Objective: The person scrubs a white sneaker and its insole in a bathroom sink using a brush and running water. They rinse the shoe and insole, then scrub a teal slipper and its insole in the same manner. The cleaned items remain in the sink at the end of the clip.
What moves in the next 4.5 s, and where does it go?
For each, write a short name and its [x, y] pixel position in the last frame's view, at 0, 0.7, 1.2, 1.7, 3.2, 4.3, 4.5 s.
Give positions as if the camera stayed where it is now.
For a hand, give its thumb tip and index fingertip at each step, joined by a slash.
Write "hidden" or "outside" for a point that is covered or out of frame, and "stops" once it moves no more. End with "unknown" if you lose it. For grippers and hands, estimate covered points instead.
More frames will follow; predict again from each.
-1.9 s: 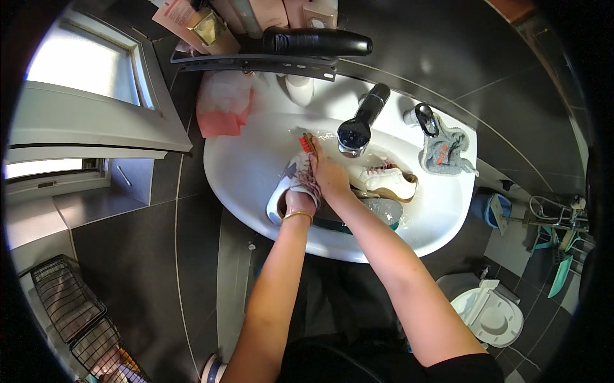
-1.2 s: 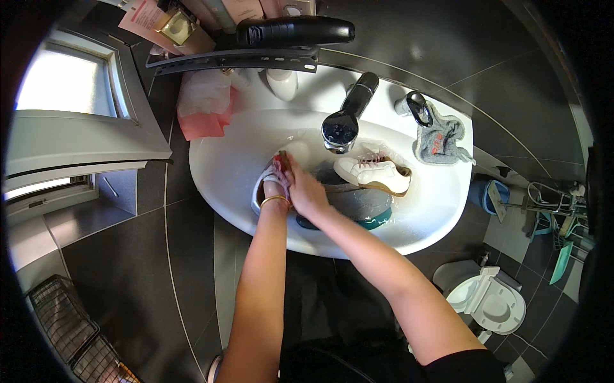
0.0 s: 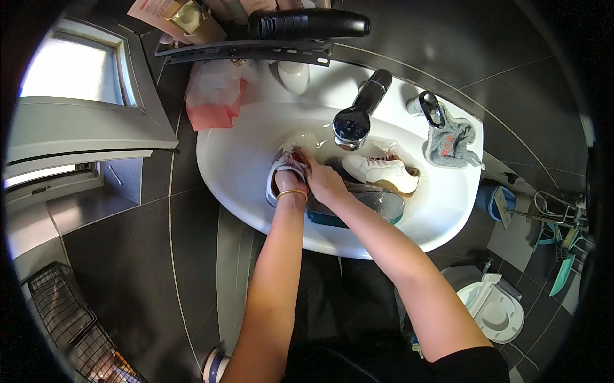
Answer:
white sneaker with pink laces: [288, 167] [311, 166] [319, 170] [317, 169] [293, 170] [302, 199] [297, 187]
wooden scrub brush: [301, 158] [324, 180] [339, 196] hidden [316, 184] [349, 180] [331, 167]
left hand: [282, 154]/[288, 145] [338, 156]/[337, 157] [298, 161]/[301, 170] [300, 161]/[320, 159] [273, 165]/[296, 162] [278, 188]/[308, 187] [272, 194]/[303, 183]
right hand: [303, 169]/[304, 152] [338, 197]/[336, 184] [343, 195]/[342, 188] [330, 187]/[333, 186] [325, 185]/[324, 185] [360, 193]/[343, 181] [347, 179]/[337, 169]

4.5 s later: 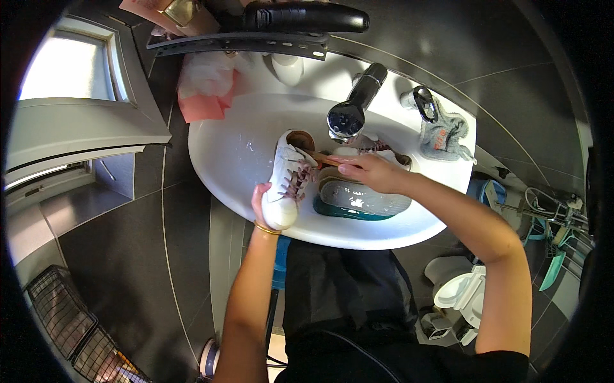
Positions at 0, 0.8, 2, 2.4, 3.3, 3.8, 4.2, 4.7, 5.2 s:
white sneaker with pink laces: [290, 178] [288, 172] [286, 145] [280, 146] [297, 157] [331, 178] [329, 174] [273, 164] [281, 144]
wooden scrub brush: [323, 158] [325, 167] [381, 150] stops
left hand: [265, 186]/[295, 174] [278, 179]/[268, 157] [303, 162]/[263, 141] [299, 160]/[272, 149] [302, 185]/[277, 136] [317, 187]/[336, 154] [317, 190]/[338, 154] [286, 180]/[249, 141] [304, 154]/[268, 134]
right hand: [340, 171]/[329, 160] [336, 181]/[333, 166] [313, 161]/[306, 137] [298, 159]/[295, 131] [323, 135]/[306, 145] [346, 140]/[323, 154] [339, 140]/[327, 146] [303, 160]/[302, 134] [345, 165]/[341, 143]

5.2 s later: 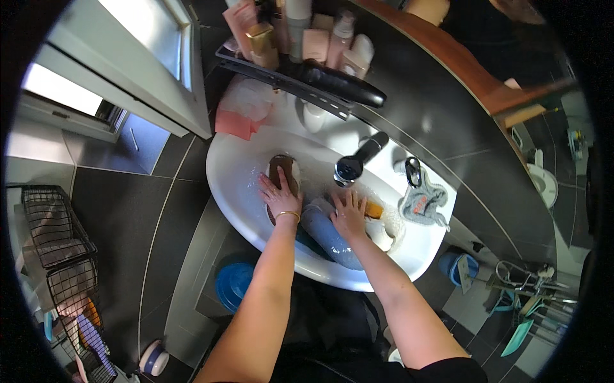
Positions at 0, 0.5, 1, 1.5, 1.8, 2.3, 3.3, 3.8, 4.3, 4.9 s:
white sneaker with pink laces: [284, 179] [287, 178] [289, 209] [318, 207] [327, 206] [330, 213] [334, 210] [423, 217] [442, 190] [442, 190]
left hand: [300, 193]/[276, 167] [299, 191]/[277, 168] [297, 187]/[300, 196] [321, 203]/[319, 209] [335, 241]/[331, 202] [345, 214]/[328, 203] [363, 234]/[345, 212] [373, 243]/[367, 226] [324, 232]/[323, 221] [312, 219]/[301, 207]
right hand: [333, 212]/[335, 192] [326, 215]/[329, 197] [309, 209]/[318, 192] [338, 195]/[322, 198] [344, 196]/[332, 195] [369, 221]/[357, 212] [348, 201]/[340, 190] [446, 232]/[446, 218] [456, 211]/[467, 208] [350, 203]/[350, 189]

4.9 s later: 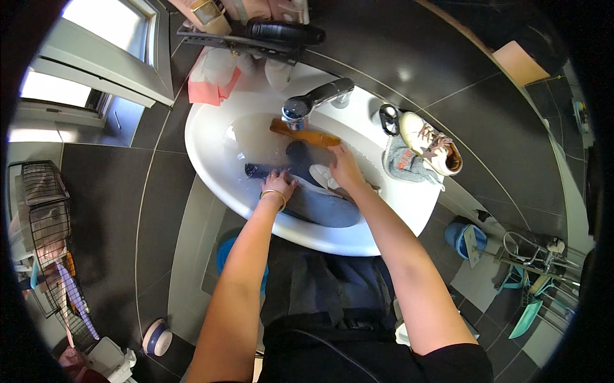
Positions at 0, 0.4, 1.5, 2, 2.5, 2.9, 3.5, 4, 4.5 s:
white sneaker with pink laces: [328, 178] [360, 184] [344, 183] stops
black sock: [298, 157] [298, 159] [263, 158] [259, 152] [249, 155] [262, 148] [244, 138] [263, 153] [239, 150]
left hand: [296, 182]/[285, 171] [297, 159]/[287, 146] [254, 151]/[264, 148] [245, 145]/[259, 138] [237, 142]/[237, 143] [261, 166]/[259, 151] [237, 144]/[243, 146] [255, 147]/[260, 150] [236, 146]/[249, 141]
right hand: [332, 162]/[331, 148] [317, 170]/[325, 152] [266, 152]/[271, 152] [247, 150]/[253, 134] [269, 160]/[271, 156] [274, 143]/[277, 141] [234, 158]/[239, 158] [277, 132]/[282, 135] [230, 161]/[239, 159]

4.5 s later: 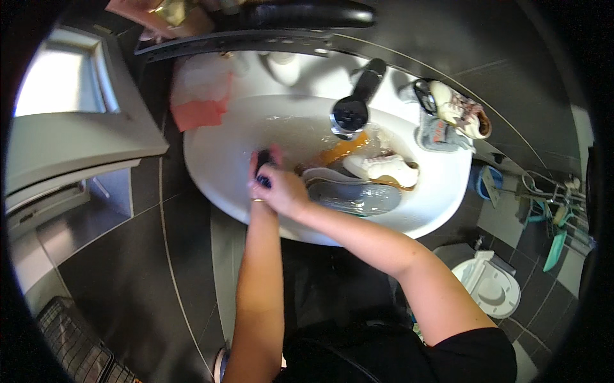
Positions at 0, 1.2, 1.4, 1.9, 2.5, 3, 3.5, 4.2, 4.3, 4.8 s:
black sock: [264, 167] [274, 143] [259, 169] [284, 150] [274, 152] [271, 153] [309, 155] [375, 161] [383, 158] [428, 142]
left hand: [251, 158]/[264, 148] [270, 148]/[280, 142] [257, 153]/[267, 149] [265, 155]/[268, 150] [264, 150]/[277, 145] [255, 154]/[262, 148] [286, 144]/[302, 134] [337, 140]/[348, 134] [344, 141]/[351, 135] [363, 162]/[359, 152]
right hand: [255, 181]/[263, 174] [263, 156]/[264, 153] [255, 162]/[256, 159] [289, 137]/[295, 135] [264, 151]/[265, 152] [274, 137]/[278, 141] [286, 153]/[286, 140] [367, 160]/[367, 145] [376, 155]/[372, 149] [380, 155]/[378, 164]

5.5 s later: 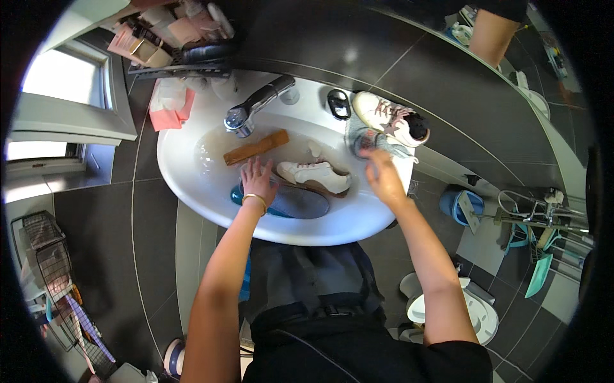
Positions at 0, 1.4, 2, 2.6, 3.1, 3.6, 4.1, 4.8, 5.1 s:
white sneaker with pink laces: [315, 177] [260, 165] [270, 163] [263, 178] [275, 169] [274, 168] [266, 175] [263, 169] [253, 166]
wooden scrub brush: [256, 147] [256, 147] [256, 147] [225, 137] [268, 152] [266, 160] [286, 150] [243, 152] [237, 163]
left hand: [273, 183]/[268, 160] [245, 186]/[242, 167] [261, 156]/[270, 154] [255, 156]/[267, 156] [265, 159]/[278, 155] [267, 160]/[279, 160] [275, 158]/[286, 156] [256, 155]/[266, 147] [242, 155]/[252, 146]
right hand: [367, 167]/[365, 152] [264, 176]/[267, 167] [262, 174]/[263, 170] [253, 153]/[256, 135] [285, 179]/[292, 167] [270, 197]/[278, 178] [292, 178]/[299, 163] [267, 175]/[274, 160] [275, 180]/[272, 161]

